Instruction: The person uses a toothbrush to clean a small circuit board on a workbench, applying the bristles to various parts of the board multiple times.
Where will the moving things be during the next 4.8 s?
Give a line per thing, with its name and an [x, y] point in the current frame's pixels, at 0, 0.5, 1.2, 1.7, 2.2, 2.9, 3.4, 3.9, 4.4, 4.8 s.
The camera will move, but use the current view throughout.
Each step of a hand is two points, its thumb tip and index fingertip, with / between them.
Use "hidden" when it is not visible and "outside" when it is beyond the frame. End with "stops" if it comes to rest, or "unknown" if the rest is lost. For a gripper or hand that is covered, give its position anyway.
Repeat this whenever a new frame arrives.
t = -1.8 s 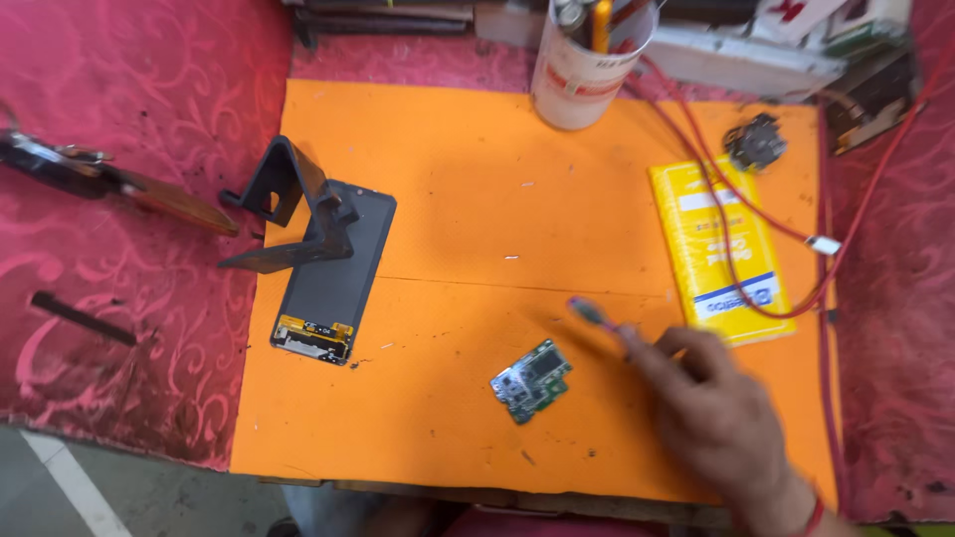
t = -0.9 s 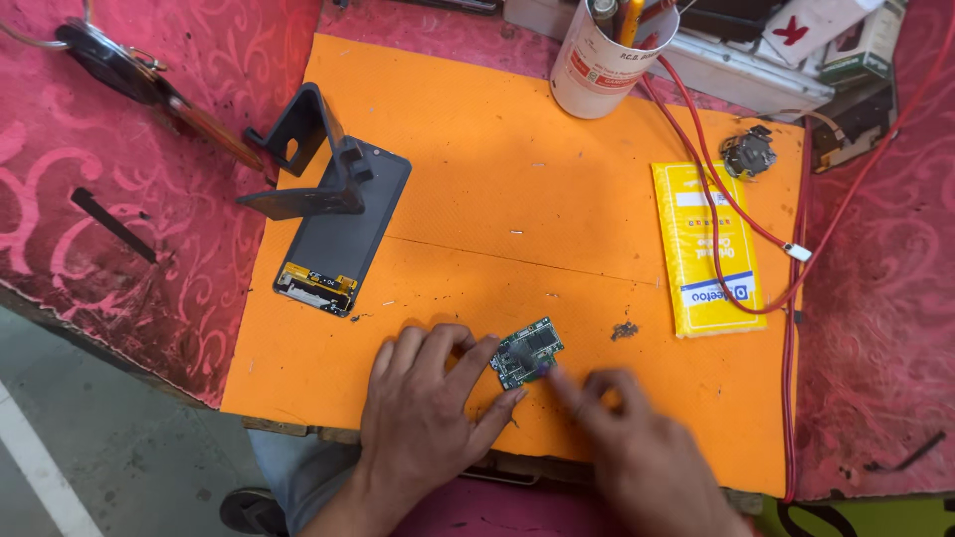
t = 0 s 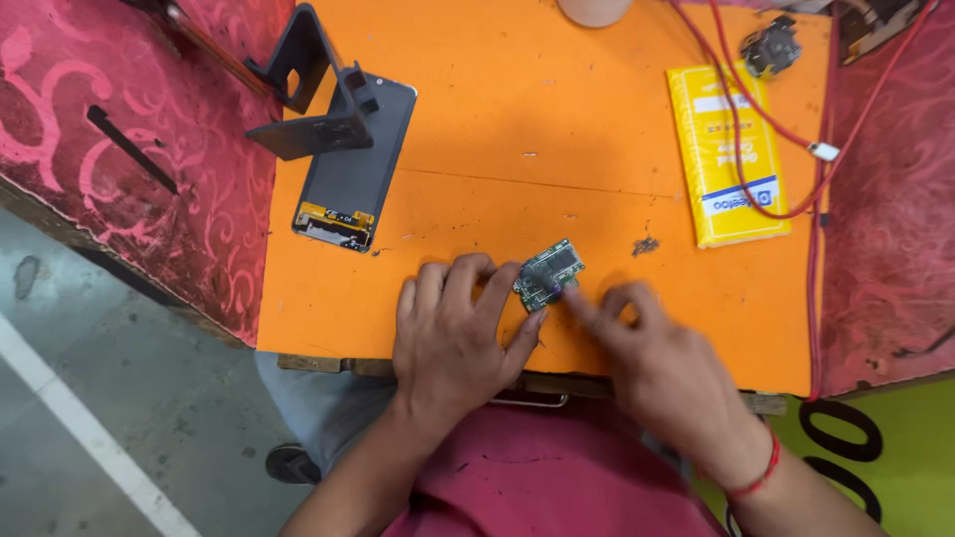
purple toothbrush: [569, 294] [563, 302] [575, 267] [573, 270] [574, 269] [582, 244] [563, 271] [548, 288] [540, 287] [577, 251]
small green circuit board: [548, 274] [556, 278] [567, 290] [552, 309] [562, 251] [544, 241] [538, 246] [538, 264] [553, 256] [557, 259]
left hand: [537, 323]/[510, 275] [527, 322]/[503, 271] [528, 318]/[504, 269] [527, 312]/[498, 261] [530, 279]/[511, 229] [540, 289]/[507, 235] [537, 298]/[495, 253] [533, 301]/[498, 247] [531, 296]/[500, 241] [528, 287]/[503, 241]
right hand: [615, 344]/[577, 291] [628, 344]/[571, 276] [635, 338]/[576, 265] [626, 321]/[583, 257] [631, 309]/[589, 247] [626, 311]/[584, 244] [621, 320]/[573, 256] [612, 324]/[559, 254] [616, 328]/[556, 268] [629, 311]/[578, 242]

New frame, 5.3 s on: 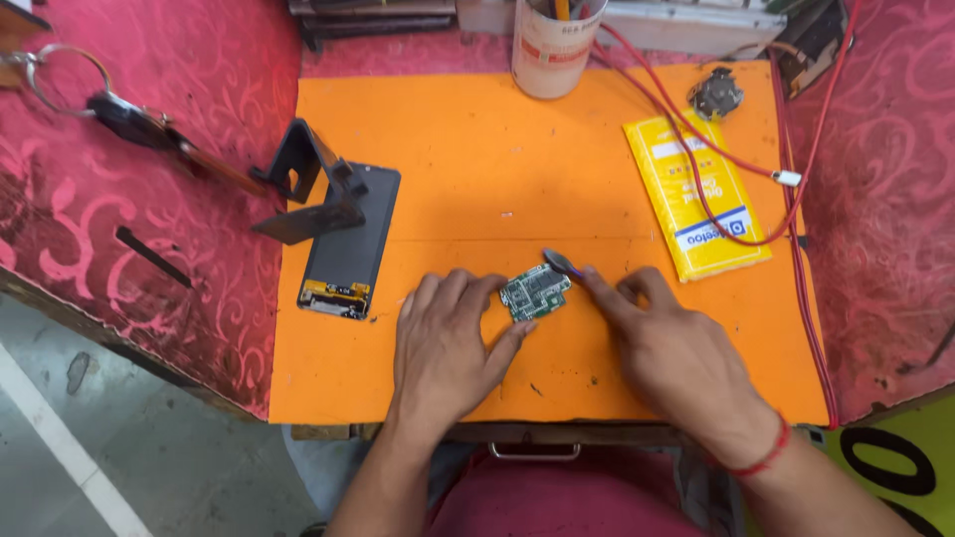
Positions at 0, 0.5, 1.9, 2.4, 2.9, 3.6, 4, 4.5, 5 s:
purple toothbrush: [580, 276] [576, 274] [567, 290] [566, 279] [571, 293] [455, 292] [501, 300] [493, 282] [477, 281]
small green circuit board: [536, 292] [534, 296] [528, 300] [529, 300] [530, 299] [530, 297] [518, 271] [518, 265] [521, 272]
left hand: [527, 334]/[497, 290] [530, 332]/[497, 287] [531, 342]/[496, 298] [531, 340]/[497, 300] [530, 342]/[493, 295] [454, 321]/[449, 281] [469, 328]/[485, 295] [477, 318]/[483, 284] [462, 318]/[467, 294]
right hand: [627, 351]/[580, 283] [617, 339]/[573, 286] [613, 360]/[570, 302] [610, 348]/[574, 288] [614, 352]/[574, 299] [559, 323]/[531, 262] [543, 293]/[531, 250] [543, 286]/[529, 244] [549, 291]/[533, 251]

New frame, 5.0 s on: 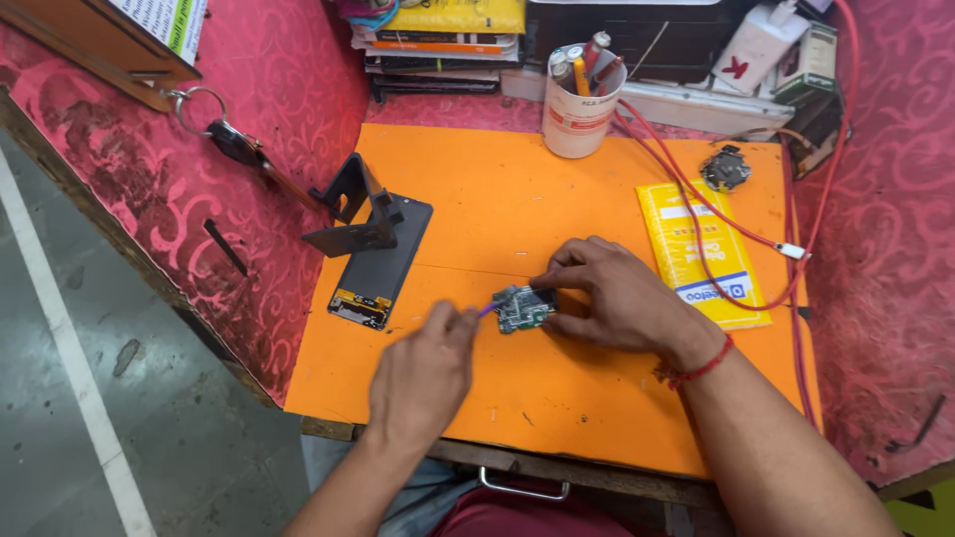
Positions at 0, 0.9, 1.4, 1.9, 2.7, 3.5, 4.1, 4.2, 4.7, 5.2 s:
purple toothbrush: [483, 312] [497, 297] [503, 328] [519, 307] [497, 318] [472, 305] [490, 321] [474, 317] [471, 314] [472, 302]
left hand: [467, 345]/[473, 324] [475, 331]/[483, 298] [478, 361]/[492, 323] [488, 339]/[502, 309] [464, 358]/[483, 316] [453, 351]/[464, 320] [452, 351]/[470, 315] [451, 356]/[469, 321] [460, 352]/[467, 330] [449, 342]/[461, 310]
right hand: [548, 327]/[536, 288] [557, 315]/[538, 276] [554, 309]/[537, 260] [553, 308]/[527, 258] [556, 312]/[528, 274] [553, 318]/[531, 286] [551, 315]/[532, 287] [549, 315]/[531, 288] [552, 315]/[535, 288] [550, 307]/[532, 280]

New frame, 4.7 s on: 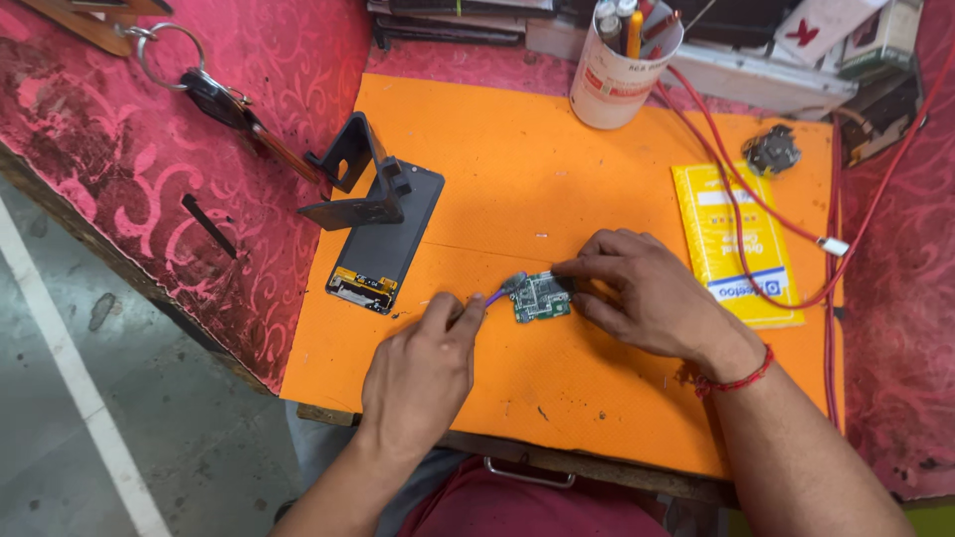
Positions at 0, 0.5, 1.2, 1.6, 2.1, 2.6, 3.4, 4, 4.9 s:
purple toothbrush: [488, 301] [490, 290] [522, 303] [515, 308] [528, 336] [643, 283] [566, 322] [571, 318] [565, 314]
left hand: [476, 342]/[483, 318] [464, 332]/[477, 298] [497, 343]/[499, 319] [491, 344]/[491, 316] [503, 357]/[510, 343] [538, 318]/[510, 262] [535, 318]/[508, 274] [539, 333]/[506, 288] [539, 333]/[502, 275]
right hand: [577, 306]/[559, 276] [576, 299]/[558, 268] [581, 309]/[555, 274] [573, 308]/[556, 275] [559, 311]/[547, 276] [658, 351]/[643, 311] [607, 373]/[581, 322] [613, 386]/[578, 311] [616, 362]/[582, 313]

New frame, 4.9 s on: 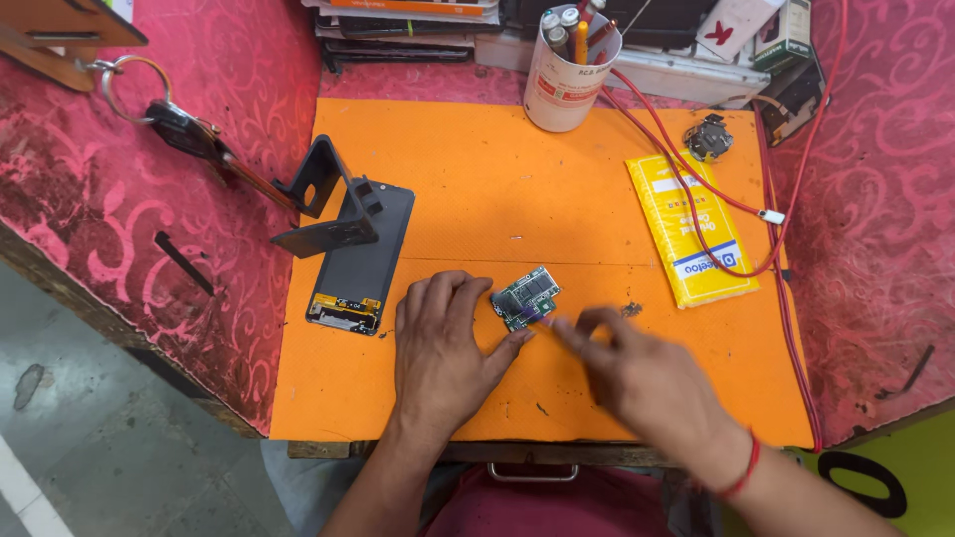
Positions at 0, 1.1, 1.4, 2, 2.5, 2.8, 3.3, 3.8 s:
purple toothbrush: [549, 322] [553, 351] [571, 307] [541, 352] [565, 352] [571, 319] [553, 308] [551, 327]
left hand: [526, 342]/[486, 289] [522, 347]/[490, 301] [521, 344]/[489, 301] [517, 353]/[488, 309] [521, 349]/[490, 307] [518, 380]/[508, 331] [518, 391]/[504, 350] [520, 369]/[498, 339]
right hand: [601, 364]/[565, 320] [614, 405]/[559, 337] [616, 379]/[558, 312] [599, 395]/[552, 344] [622, 404]/[570, 346] [623, 391]/[575, 327] [595, 377]/[557, 321] [602, 368]/[569, 320]

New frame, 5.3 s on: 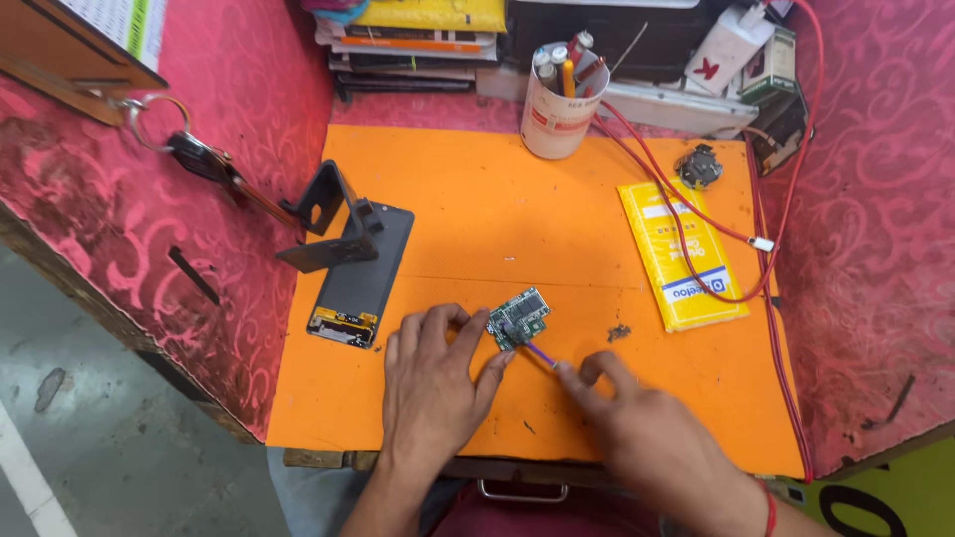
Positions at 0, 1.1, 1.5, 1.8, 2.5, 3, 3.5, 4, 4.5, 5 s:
purple toothbrush: [548, 359] [558, 314] [537, 347] [557, 333] [547, 357] [560, 314] [542, 338] [540, 356] stops
right hand: [607, 410]/[563, 349] [597, 382]/[552, 325] [592, 400]/[550, 348] [598, 393]/[561, 337] [583, 408]/[551, 352] [595, 388]/[553, 329] [587, 386]/[554, 336] [597, 395]/[551, 334] [593, 393]/[558, 346] [587, 401]/[553, 353]

